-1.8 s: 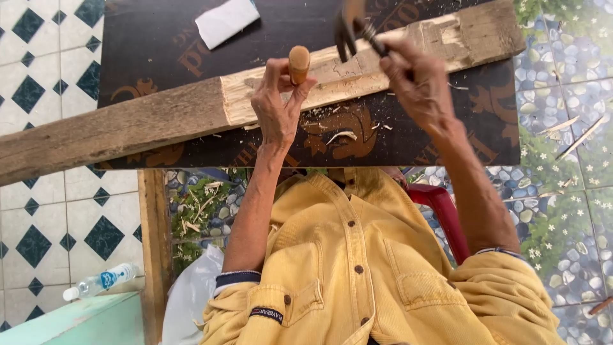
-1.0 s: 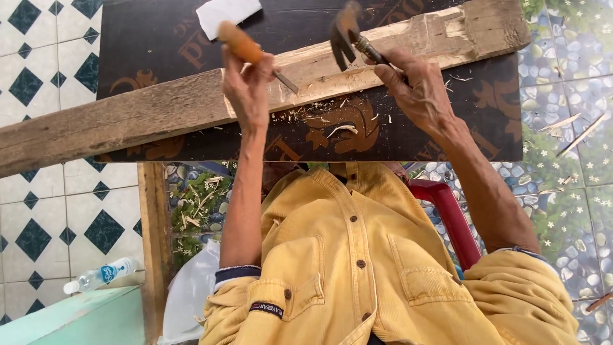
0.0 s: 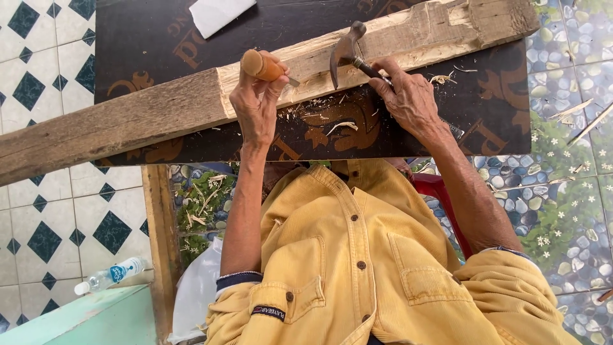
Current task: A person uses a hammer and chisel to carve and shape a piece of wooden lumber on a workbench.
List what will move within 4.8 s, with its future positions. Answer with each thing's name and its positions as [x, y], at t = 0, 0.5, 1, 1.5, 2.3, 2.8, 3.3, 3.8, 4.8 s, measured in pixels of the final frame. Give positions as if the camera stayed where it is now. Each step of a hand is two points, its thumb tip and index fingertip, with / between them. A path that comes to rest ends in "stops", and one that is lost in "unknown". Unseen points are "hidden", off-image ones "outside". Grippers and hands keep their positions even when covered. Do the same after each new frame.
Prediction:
chisel with orange wooden handle: [270, 71] [290, 71] [278, 74] [291, 69] [296, 61] [290, 51] [283, 37] [273, 37] [297, 56]
claw hammer with black grip: [383, 79] [381, 79] [381, 81] [380, 79] [424, 34] [370, 63] [384, 81] [382, 83] [438, 17]
left hand: [284, 75]/[269, 57] [305, 80]/[295, 60] [296, 79]/[284, 62] [304, 76]/[294, 59] [306, 71]/[275, 47] [299, 59]/[287, 37] [296, 43]/[285, 12] [280, 33]/[276, 21] [310, 67]/[286, 37]
right hand: [370, 79]/[374, 69] [370, 80]/[374, 68] [369, 81]/[375, 70] [370, 81]/[376, 70] [418, 54]/[411, 24] [364, 70]/[359, 58] [376, 84]/[380, 78] [373, 85]/[382, 82] [439, 33]/[422, 14]

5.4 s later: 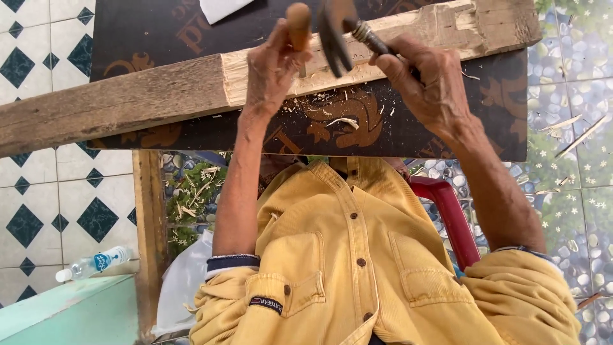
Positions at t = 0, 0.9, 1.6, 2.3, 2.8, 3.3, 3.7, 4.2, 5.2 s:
chisel with orange wooden handle: [300, 38] [285, 36] [284, 50] [293, 56] [295, 58] [281, 43] [244, 61] [284, 68] [276, 25]
claw hammer with black grip: [388, 55] [380, 69] [380, 70] [445, 19] [381, 47] [378, 65] [386, 77] [385, 81] [388, 82]
left hand: [310, 49]/[298, 26] [295, 41]/[289, 22] [304, 54]/[277, 42] [311, 62]/[287, 54] [305, 57]/[291, 50] [296, 47]/[275, 44] [249, 59]/[240, 51] [301, 71]/[295, 61] [275, 15]/[278, 7]
right hand: [381, 61]/[381, 65] [371, 69]/[383, 73] [370, 69]/[381, 73] [442, 44]/[422, 22] [374, 51]/[373, 51] [371, 71]/[378, 79] [379, 78]/[390, 86] stops

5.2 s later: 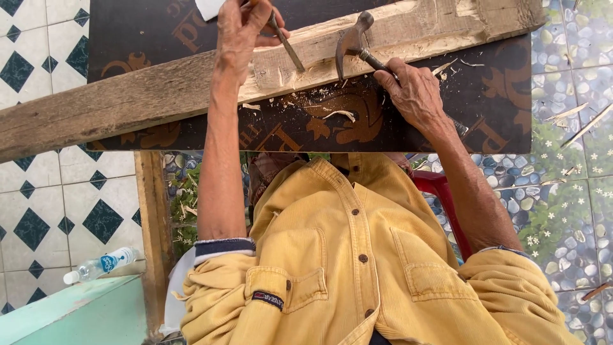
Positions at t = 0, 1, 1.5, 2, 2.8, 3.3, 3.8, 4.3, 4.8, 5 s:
chisel with orange wooden handle: [270, 17] [275, 26] [263, 33] [258, 33] [275, 34] [269, 18] [284, 31] [296, 31] [286, 29] [286, 27]
left hand: [269, 7]/outside [271, 13]/outside [269, 33]/[264, 18] [251, 20]/[247, 7] [278, 36]/[276, 18] [269, 13]/outside [297, 41]/[281, 9] [311, 37]/[300, 25] [303, 35]/[284, 10] [303, 34]/[284, 10]

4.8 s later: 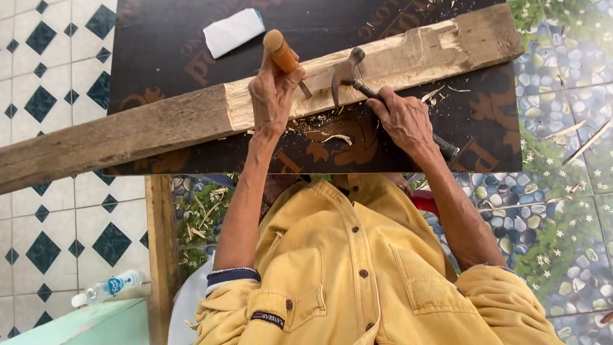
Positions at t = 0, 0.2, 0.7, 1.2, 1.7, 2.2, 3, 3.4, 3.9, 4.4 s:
chisel with orange wooden handle: [288, 63] [288, 61] [284, 48] [269, 54] [279, 63] [292, 54] [296, 57] [283, 54] [298, 63] [296, 63]
left hand: [304, 68]/[286, 47] [303, 67]/[286, 47] [296, 46]/[289, 37] [274, 56]/[273, 48] [294, 67]/[286, 56] [300, 46]/[295, 35] [303, 54]/[296, 41] [281, 43]/[278, 27] [305, 48]/[298, 37] [302, 59]/[293, 42]

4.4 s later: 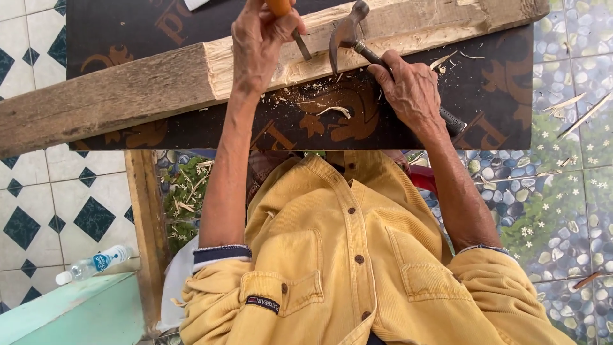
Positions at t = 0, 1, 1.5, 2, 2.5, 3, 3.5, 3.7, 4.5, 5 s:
chisel with orange wooden handle: [289, 19] [277, 27] [266, 17] [267, 17] [268, 25] [271, 24] [269, 26] [289, 62] [288, 55] [281, 45]
left hand: [297, 15]/outside [283, 22]/outside [270, 16]/outside outside [276, 25]/[270, 7] [260, 1]/outside [276, 23]/[270, 9] [302, 73]/[297, 54] [306, 59]/[295, 40] [300, 52]/[292, 39]

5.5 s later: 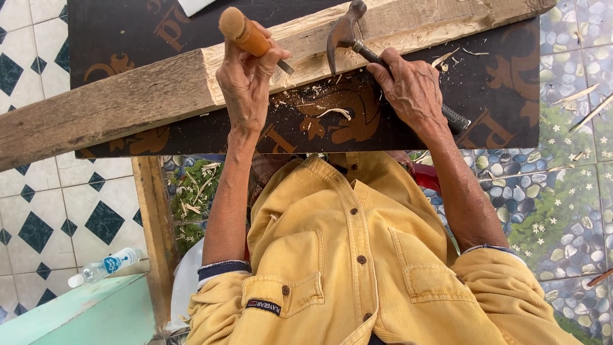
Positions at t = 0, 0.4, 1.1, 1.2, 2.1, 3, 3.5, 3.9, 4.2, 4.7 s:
chisel with orange wooden handle: [258, 44] [239, 59] [173, 80] [167, 72] [163, 72] stops
claw hammer with black grip: [383, 64] [383, 64] [394, 54] stops
left hand: [277, 49]/[265, 36] [253, 69]/[242, 57] [190, 65]/[171, 61] [183, 60]/[164, 58] [178, 49]/[148, 36] [177, 47]/[143, 35] stops
right hand: [371, 68]/[385, 65] [373, 65]/[386, 68] [374, 47]/[397, 36] [355, 51]/[364, 48] [320, 61]/[300, 50] [295, 56]/[300, 49] [314, 57]/[302, 60] [328, 49]/[316, 46] [302, 55]/[308, 51] [313, 51]/[316, 56]

